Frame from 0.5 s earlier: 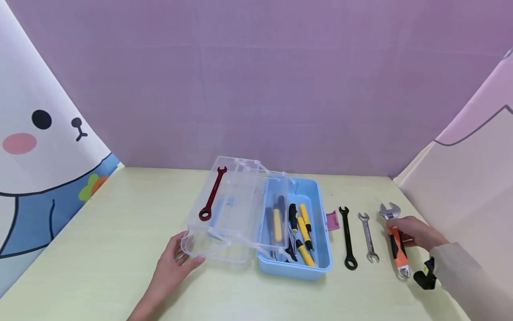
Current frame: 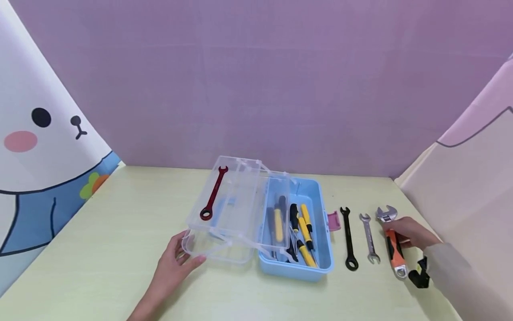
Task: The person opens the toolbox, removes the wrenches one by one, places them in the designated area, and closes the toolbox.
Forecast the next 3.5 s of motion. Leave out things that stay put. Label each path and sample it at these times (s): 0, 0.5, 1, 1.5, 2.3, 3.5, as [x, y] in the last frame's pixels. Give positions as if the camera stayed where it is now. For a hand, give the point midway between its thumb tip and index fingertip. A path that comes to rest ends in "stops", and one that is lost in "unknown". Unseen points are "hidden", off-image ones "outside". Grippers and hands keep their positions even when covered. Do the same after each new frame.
right hand: [386, 234] [384, 234] [388, 235] [388, 235] [393, 227] [345, 185]

